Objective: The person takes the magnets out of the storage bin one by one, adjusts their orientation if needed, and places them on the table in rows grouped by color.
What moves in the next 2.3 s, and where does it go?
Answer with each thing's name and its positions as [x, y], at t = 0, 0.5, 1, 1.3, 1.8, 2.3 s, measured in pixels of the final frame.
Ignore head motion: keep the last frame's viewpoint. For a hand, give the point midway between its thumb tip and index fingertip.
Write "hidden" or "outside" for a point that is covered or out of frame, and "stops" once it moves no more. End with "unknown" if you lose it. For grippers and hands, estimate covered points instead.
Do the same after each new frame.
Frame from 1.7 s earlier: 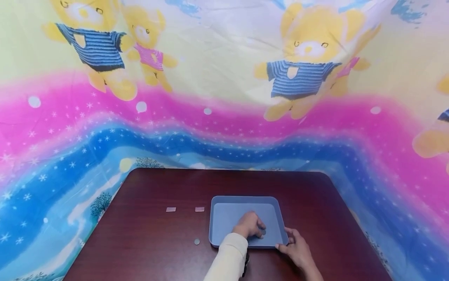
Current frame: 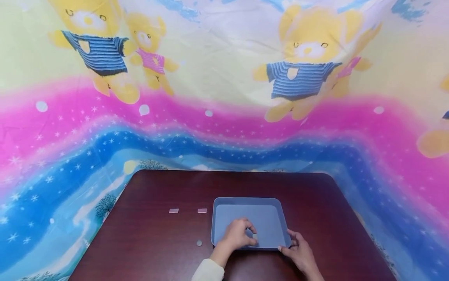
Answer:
small round gray magnet: [255, 237] [240, 239] [221, 238] [211, 240] [190, 239] [173, 240]
left hand: [258, 240] [244, 242] [223, 241] [214, 241] [192, 240] [174, 242]

